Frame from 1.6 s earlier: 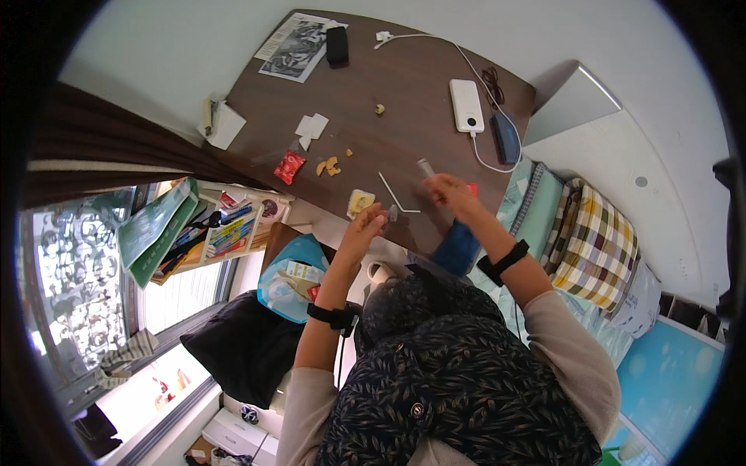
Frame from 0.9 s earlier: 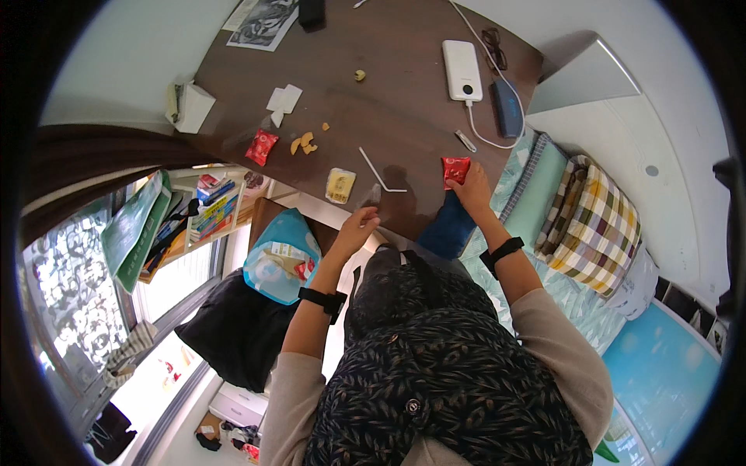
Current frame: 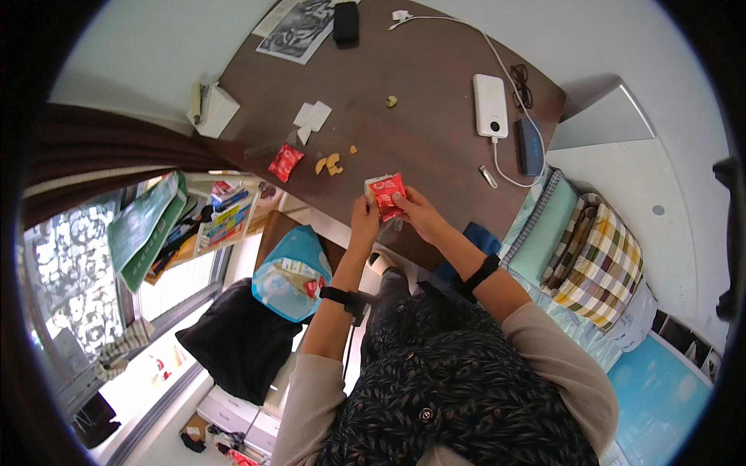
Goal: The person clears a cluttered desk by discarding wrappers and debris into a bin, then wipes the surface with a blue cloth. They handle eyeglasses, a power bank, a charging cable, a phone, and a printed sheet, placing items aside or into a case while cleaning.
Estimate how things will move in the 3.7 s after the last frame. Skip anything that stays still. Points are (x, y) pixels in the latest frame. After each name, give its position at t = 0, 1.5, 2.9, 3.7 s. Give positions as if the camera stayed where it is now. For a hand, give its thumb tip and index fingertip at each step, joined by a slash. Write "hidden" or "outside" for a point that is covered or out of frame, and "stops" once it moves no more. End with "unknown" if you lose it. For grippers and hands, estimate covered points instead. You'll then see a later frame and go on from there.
red snack packet: (388, 196) (466, 144) stops
red snack packet: (286, 162) (286, 162) (288, 156) (304, 170)
yellow snack packet: (372, 189) (471, 132) stops
clear plastic wrapper: (389, 227) (333, 250) hidden hidden
white paper scraps: (311, 118) (311, 118) (313, 119) (304, 145)
left hand: (377, 198)/(373, 194) (338, 254)/(339, 245) (289, 167)/(275, 155) (303, 178)/(289, 165)
right hand: (395, 192)/(389, 191) (344, 263)/(343, 256) (327, 121)/(322, 103) (318, 147)/(316, 137)

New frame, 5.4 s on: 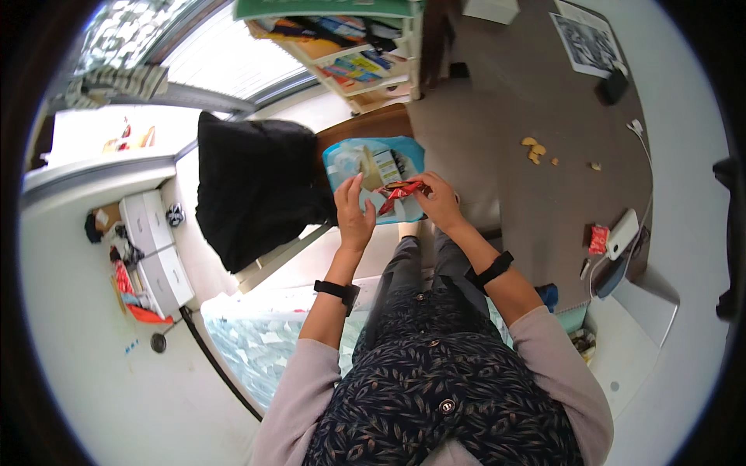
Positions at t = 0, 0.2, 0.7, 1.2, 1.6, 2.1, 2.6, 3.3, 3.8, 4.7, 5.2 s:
red snack packet: (402, 191) (455, 174) (590, 229) (581, 236) (590, 238) stops
orange peel pieces: (534, 149) (534, 149) (534, 149) (534, 149) (534, 149) (526, 144) (502, 136) (469, 157) (440, 167) hidden hidden
clear plastic ruler: (518, 77) (518, 77) (518, 77) (518, 77) (518, 77) (518, 77) (518, 77) (518, 77) (518, 77) (511, 80) (541, 102)
left hand: (367, 201)/(361, 175) (424, 190)/(424, 164) (512, 194)/(526, 175) (508, 195)/(520, 179) (510, 162)/(517, 136) (513, 151)/(522, 137) (490, 121)/(500, 128) (458, 143)/(470, 145) (431, 154)/(440, 154) (380, 173)/(383, 174) (426, 153)/(423, 148)
right hand: (412, 191)/(409, 181) (463, 183)/(465, 180) (587, 238)/(584, 237) (578, 247)/(587, 249) (546, 196)/(562, 183) (522, 153)/(527, 140) (537, 152)/(541, 142) (494, 146)/(502, 137) (522, 127)/(522, 123) (510, 95)/(516, 84) (541, 128)/(537, 129)

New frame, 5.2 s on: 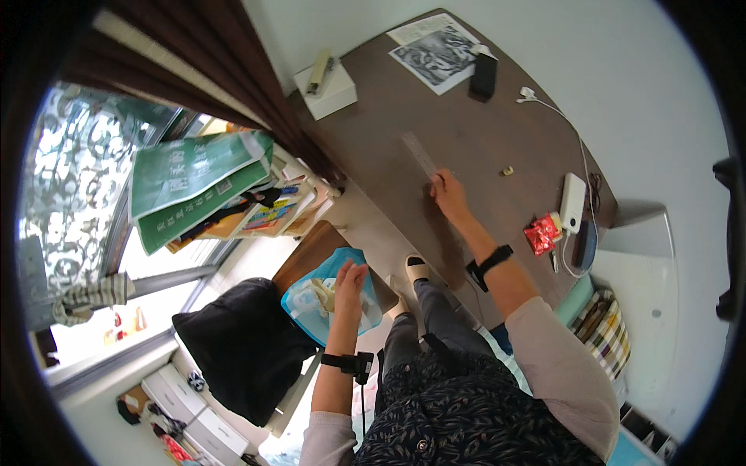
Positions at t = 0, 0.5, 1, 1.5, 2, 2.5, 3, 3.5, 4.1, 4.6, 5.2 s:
red snack packet: (539, 239) (539, 239) (539, 239) (539, 239) (539, 239) (527, 238) (490, 241) stops
clear plastic ruler: (421, 157) (462, 198) (447, 194) stops
blue cloth: (502, 337) (502, 337) (533, 328) (536, 307) (534, 291) (534, 293) (545, 301) stops
white power bank: (572, 203) (572, 203) (572, 203) (572, 203) (572, 203) (572, 203) (572, 203) (566, 198) (510, 163) (512, 155) (506, 159)
white charging cable: (585, 165) (585, 165) (585, 165) (585, 165) (585, 165) (585, 165) (585, 165) (573, 172) (549, 155) (552, 163) (552, 163)
blue glasses case: (585, 246) (585, 246) (585, 246) (585, 246) (585, 246) (585, 246) (585, 246) (578, 219) (544, 184) (527, 181) (527, 181)
dark-framed eyeglasses: (594, 192) (594, 192) (594, 192) (594, 192) (594, 192) (594, 192) (594, 192) (594, 192) (594, 192) (596, 185) (514, 148)
left hand: (354, 267)/(351, 260) (416, 262)/(411, 248) (455, 292)/(450, 277) (496, 319)/(496, 302) (492, 282)/(492, 270) (535, 240)/(541, 236) (570, 63)/(566, 51) (563, 221)/(554, 184) (508, 187)/(500, 149) (513, 192)/(526, 164) (498, 198)/(496, 168)
right hand: (436, 178)/(434, 179) (462, 220)/(470, 206) (533, 311)/(553, 298) (511, 309)/(533, 294) (520, 300)/(528, 286) (508, 306)/(517, 293) (579, 283)/(596, 276) (565, 232)/(587, 227) (525, 200)/(550, 190) (576, 194)/(583, 191) (510, 182)/(513, 170)

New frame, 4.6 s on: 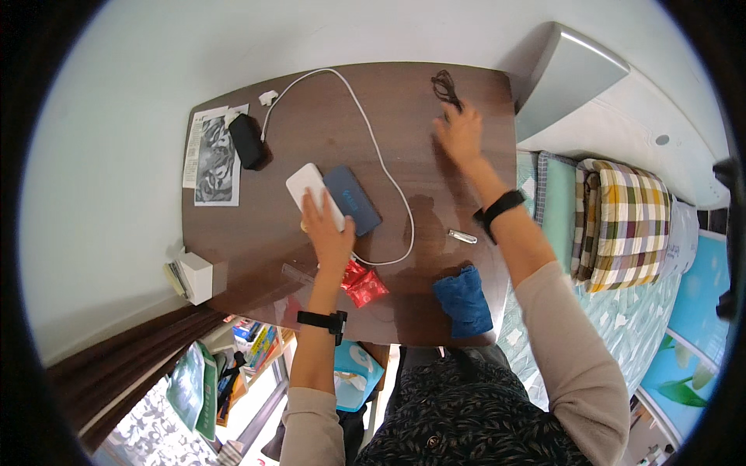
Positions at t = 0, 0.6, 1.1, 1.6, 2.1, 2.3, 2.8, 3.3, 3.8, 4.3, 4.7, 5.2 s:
silver nail clipper: (463, 236) (463, 236) (463, 236) (458, 229) (387, 278) (381, 273) stops
yellow snack packet: (428, 209) (428, 209) (327, 266) (330, 260) stops
blue cloth: (463, 301) (463, 301) (463, 301) (463, 301) (463, 301) (463, 301) (498, 212) (457, 112) (435, 85) (479, 89) (418, 141) (448, 136)
dark-framed eyeglasses: (446, 91) (303, 194) (297, 240) stops
left hand: (350, 221)/(329, 190) (333, 254)/(303, 236) (316, 276)/(286, 259) (422, 291)/(426, 269) (389, 319)/(391, 303) (395, 322)/(398, 306) (428, 294)/(433, 273) (447, 267)/(445, 238) (445, 266)/(445, 241) (441, 264)/(444, 240) stops
right hand: (434, 124)/(440, 112) (335, 220)/(325, 210) (339, 268)/(334, 252) (462, 237)/(465, 223) (392, 278)/(392, 268) (404, 300)/(399, 274) (494, 225)/(498, 200) (465, 129)/(464, 108) (436, 109)/(435, 90) (477, 113)/(474, 92) (419, 162)/(405, 150) (452, 167)/(439, 152)

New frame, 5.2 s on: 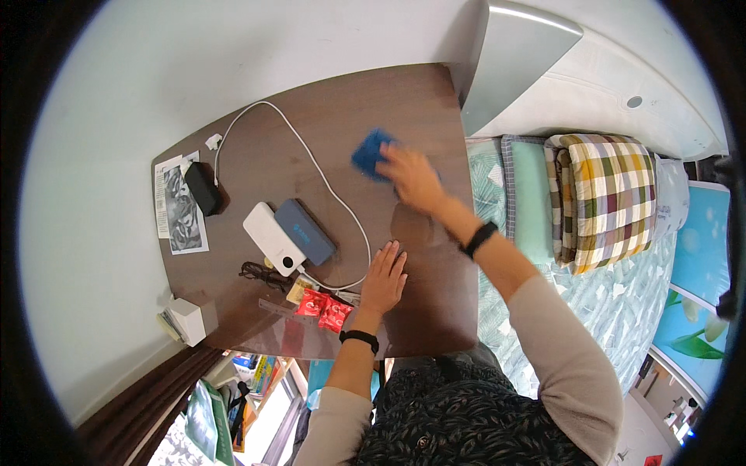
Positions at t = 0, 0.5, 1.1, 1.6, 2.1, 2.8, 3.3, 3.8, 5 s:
blue cloth: (377, 156) (414, 140) (381, 275) (364, 308) (364, 308) (327, 292) (359, 300) (381, 294) (420, 362)
blue glasses case: (305, 231) (305, 231) (305, 231) (301, 223) (334, 302) (365, 331) (346, 331) (380, 322) (348, 303)
left hand: (404, 274)/(403, 254) (401, 297)/(399, 280) (353, 319)/(338, 301) (312, 295)/(294, 281) (314, 302)/(343, 285) (330, 317)/(363, 295) (326, 332)/(355, 299) (349, 312)/(377, 288) (304, 303)/(328, 279)
right hand: (400, 177)/(384, 165) (427, 159)/(416, 139) (412, 268)/(401, 254) (318, 253)/(316, 209) (377, 317)/(362, 278) (339, 314)/(321, 292) (356, 317)/(349, 272) (380, 327)/(372, 281) (379, 307)/(373, 268)

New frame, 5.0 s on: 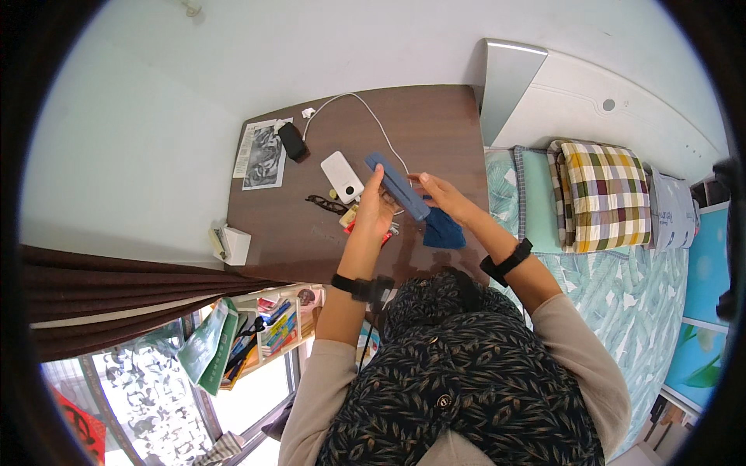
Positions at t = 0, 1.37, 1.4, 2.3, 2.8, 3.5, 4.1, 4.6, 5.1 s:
blue cloth: (443, 230) (443, 230) (443, 230) (443, 230) (443, 230) (443, 230) (443, 230) (443, 230) (447, 165)
blue glasses case: (397, 186) (419, 176) (419, 176) (420, 182) (422, 179) (405, 176) (435, 121) (434, 103) (438, 102)
left hand: (374, 165)/(387, 170) (417, 203)/(407, 171) (417, 204)/(407, 172) (413, 212)/(407, 179) (415, 211)/(408, 178) (412, 192)/(403, 170) (414, 192)/(403, 184) (413, 215)/(409, 202) (390, 236)/(388, 228)
right hand: (417, 194)/(416, 179) (431, 158)/(435, 157) (432, 156)/(437, 158) (437, 167)/(432, 151) (437, 157)/(436, 155) (426, 197)/(417, 160) (448, 140)/(445, 114) (446, 118)/(439, 99) (437, 192)/(430, 170)

